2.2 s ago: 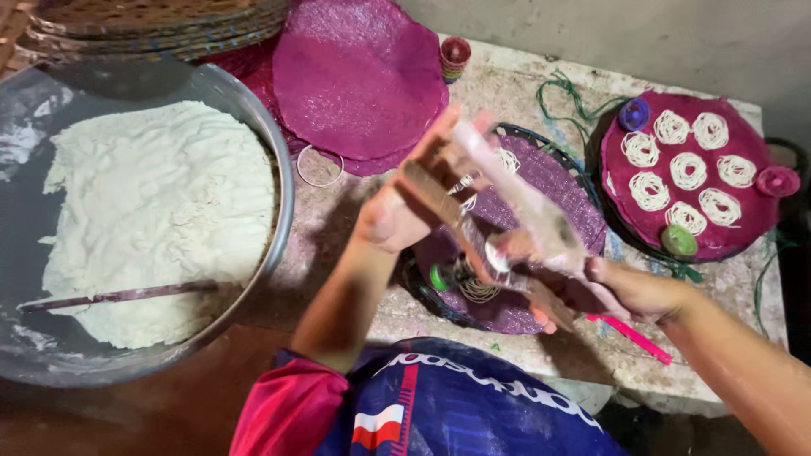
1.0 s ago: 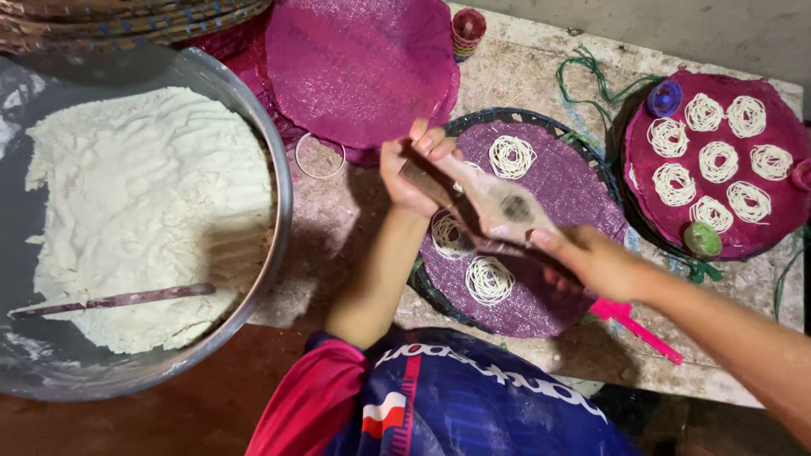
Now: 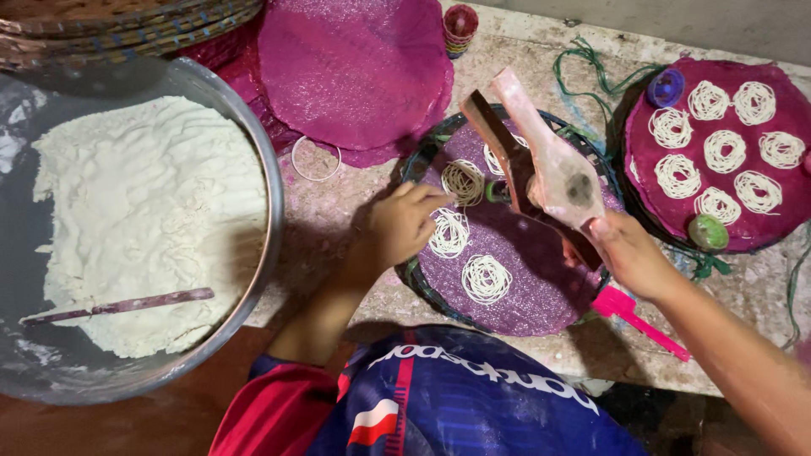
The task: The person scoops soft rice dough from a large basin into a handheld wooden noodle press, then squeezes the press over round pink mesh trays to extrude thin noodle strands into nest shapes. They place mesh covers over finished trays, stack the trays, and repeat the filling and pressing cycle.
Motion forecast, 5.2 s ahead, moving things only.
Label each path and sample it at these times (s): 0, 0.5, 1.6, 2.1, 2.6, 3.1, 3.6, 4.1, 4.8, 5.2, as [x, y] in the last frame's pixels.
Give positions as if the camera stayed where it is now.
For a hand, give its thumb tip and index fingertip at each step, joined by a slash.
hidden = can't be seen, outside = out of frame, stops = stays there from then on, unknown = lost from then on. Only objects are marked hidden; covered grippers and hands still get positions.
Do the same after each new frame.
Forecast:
wooden noodle press: [558, 190] [589, 218] [558, 197] [559, 186] [570, 184] [591, 177] [597, 154] [605, 147] [634, 142] [486, 378]
left hand: [430, 222]/[448, 201] [443, 217]/[456, 203] [446, 103]/[472, 130] [457, 95]/[488, 117] [496, 168]/[505, 170] [498, 73]/[528, 99] [506, 61]/[527, 91] [519, 61]/[548, 81] [544, 172]/[552, 124] [486, 349]/[481, 347]
right hand: [599, 219]/[568, 243] [638, 257]/[582, 269] [588, 218]/[589, 249] [596, 212]/[591, 235] [603, 212]/[591, 230] [626, 197]/[610, 236] [631, 174]/[620, 195] [640, 174]/[631, 195] [642, 181]/[629, 186] [575, 407]/[593, 311]

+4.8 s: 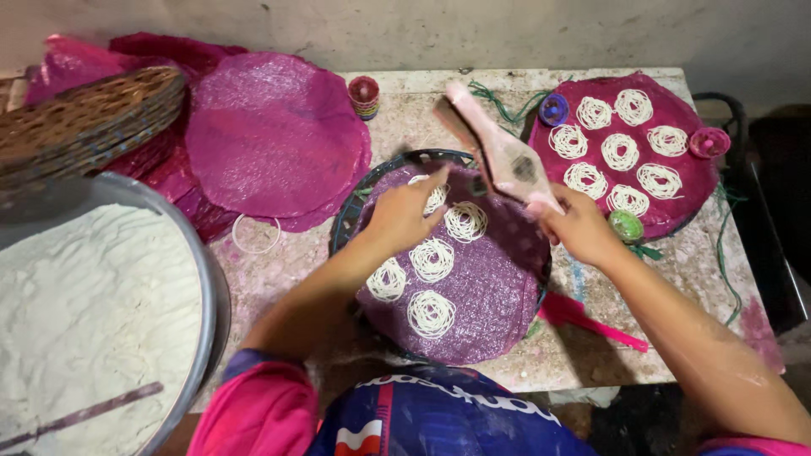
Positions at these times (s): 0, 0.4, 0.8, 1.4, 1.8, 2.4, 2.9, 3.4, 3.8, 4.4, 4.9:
wooden noodle press: [514, 168] [382, 419] outside outside outside outside outside outside outside outside outside
flat wooden dough stick: [76, 417] [76, 417] [76, 417] [76, 417] [18, 388] [85, 399] [30, 345] [33, 351] outside [47, 384] [113, 352]
left hand: [449, 209]/[445, 166] [391, 390]/[390, 389] outside outside outside outside [30, 403]/outside [37, 395]/outside [11, 412]/outside outside outside
right hand: [528, 201]/[525, 206] [446, 429]/[445, 337] outside/[328, 401] [77, 391]/[52, 376] [57, 370]/[31, 362] [84, 405]/[58, 412] [26, 372]/[18, 364] [9, 387]/[3, 382] outside [9, 422]/outside [80, 385]/[39, 375]

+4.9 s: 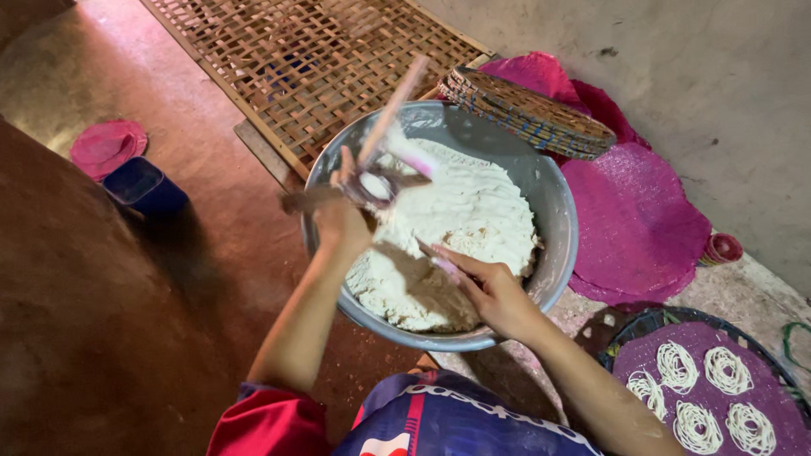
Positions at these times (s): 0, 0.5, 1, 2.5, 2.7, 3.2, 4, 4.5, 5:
wooden noodle press: [370, 182] [581, 285] outside outside outside outside outside outside outside
flat wooden dough stick: [446, 266] [400, 275] stops
left hand: [372, 196]/[341, 146] [499, 338]/[525, 307] outside/[694, 448] [751, 409]/[784, 425] [713, 383]/[736, 399] [713, 374]/[735, 394] [667, 428]/[670, 425] [766, 390]/outside [768, 379]/[779, 410]
right hand: [452, 277]/[439, 249] [662, 270]/[613, 191] outside outside outside outside outside outside outside

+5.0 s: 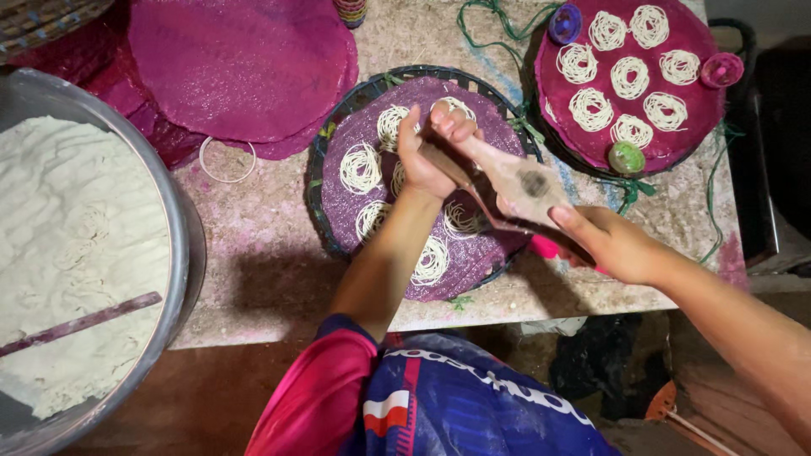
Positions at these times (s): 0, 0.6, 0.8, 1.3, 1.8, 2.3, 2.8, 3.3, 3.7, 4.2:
wooden noodle press: [520, 190] [520, 173] [517, 183] [553, 184] [549, 177] [550, 175] [568, 167] [598, 149] [641, 198] [650, 245]
round pink mesh sheet: [241, 56] [241, 56] [241, 56] [241, 56] [241, 56] [241, 56] [241, 56] [241, 56] [241, 56] [240, 34]
left hand: [409, 103]/[431, 124] [416, 84]/[444, 102] [451, 131]/[472, 156] [450, 169]/[456, 144] [453, 77]/[477, 108] [453, 79]/[476, 109] [509, 112]/[530, 135] [479, 151]/[480, 126] [340, 153]/[333, 127] [274, 115]/[271, 98]
right hand: [555, 210]/[555, 252] [554, 200]/[561, 235] [558, 208]/[563, 238] [588, 214]/[563, 245] [588, 200]/[582, 238] [588, 194]/[587, 236] [610, 189]/[601, 214] [630, 178]/[607, 210] [672, 249]/[615, 257] [651, 289]/[620, 248]

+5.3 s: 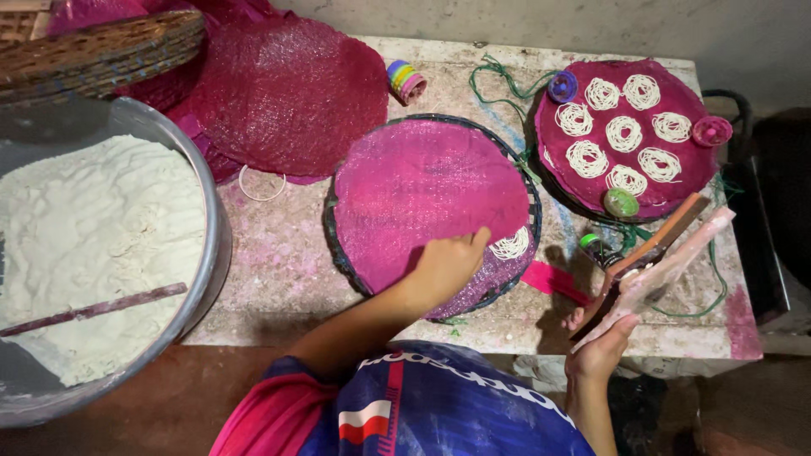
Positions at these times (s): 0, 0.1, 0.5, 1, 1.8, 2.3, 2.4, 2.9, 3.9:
wooden noodle press: [644, 279] [645, 283] [519, 242] [403, 237] [419, 205] [434, 192] [435, 186] [294, 401] outside
left hand: [476, 248]/[475, 242] [481, 259]/[480, 252] [438, 193]/[455, 170] [296, 175]/[324, 198] [318, 154]/[340, 166] [369, 203]/[373, 191] [372, 237]/[363, 205] [261, 409]/[325, 371] [34, 312]/[32, 303]
right hand: [641, 321]/[610, 287] [641, 325]/[607, 295] [554, 275]/[529, 303] [438, 248]/[447, 260] [452, 222]/[470, 236] [464, 211]/[475, 225] [458, 212]/[468, 215] [343, 399]/[330, 321] outside

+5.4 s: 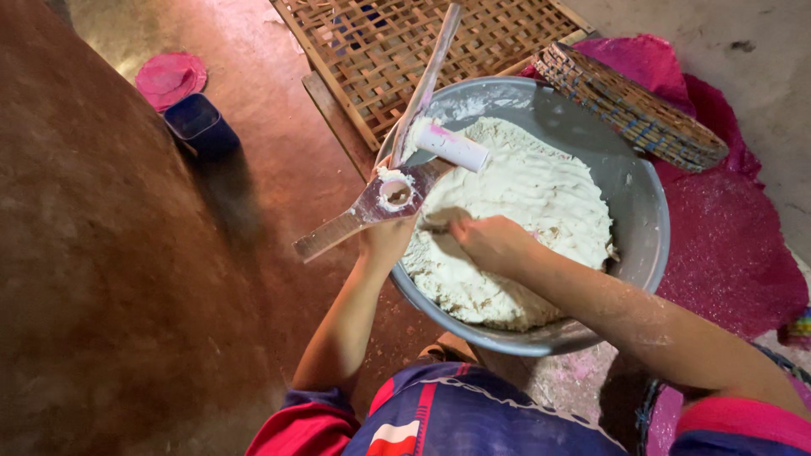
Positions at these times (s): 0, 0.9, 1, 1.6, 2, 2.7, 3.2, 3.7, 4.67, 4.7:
wooden noodle press: [395, 186] [501, 245] [490, 251] [462, 228] [460, 220] [454, 184] [484, 242] [485, 232] [447, 180] [446, 179]
flat wooden dough stick: [441, 227] [594, 265] [594, 266] [611, 268] [585, 265] [535, 257] [587, 266] [604, 250] [521, 263] [522, 269]
left hand: [421, 193]/[398, 159] [509, 269]/[512, 229] [502, 270]/[506, 237] [488, 253]/[497, 222] [477, 238]/[486, 210] [472, 203]/[462, 156] [498, 263]/[509, 214] [508, 264]/[513, 214] [460, 200]/[459, 155] [460, 198]/[456, 150]
right hand: [475, 243]/[469, 234] [560, 274]/[553, 263] [572, 280]/[568, 273] [627, 287]/[612, 272] [587, 292]/[583, 267] [533, 266]/[525, 233] [549, 278]/[543, 264] [566, 267]/[558, 254] [519, 269]/[511, 233] [520, 270]/[512, 235]

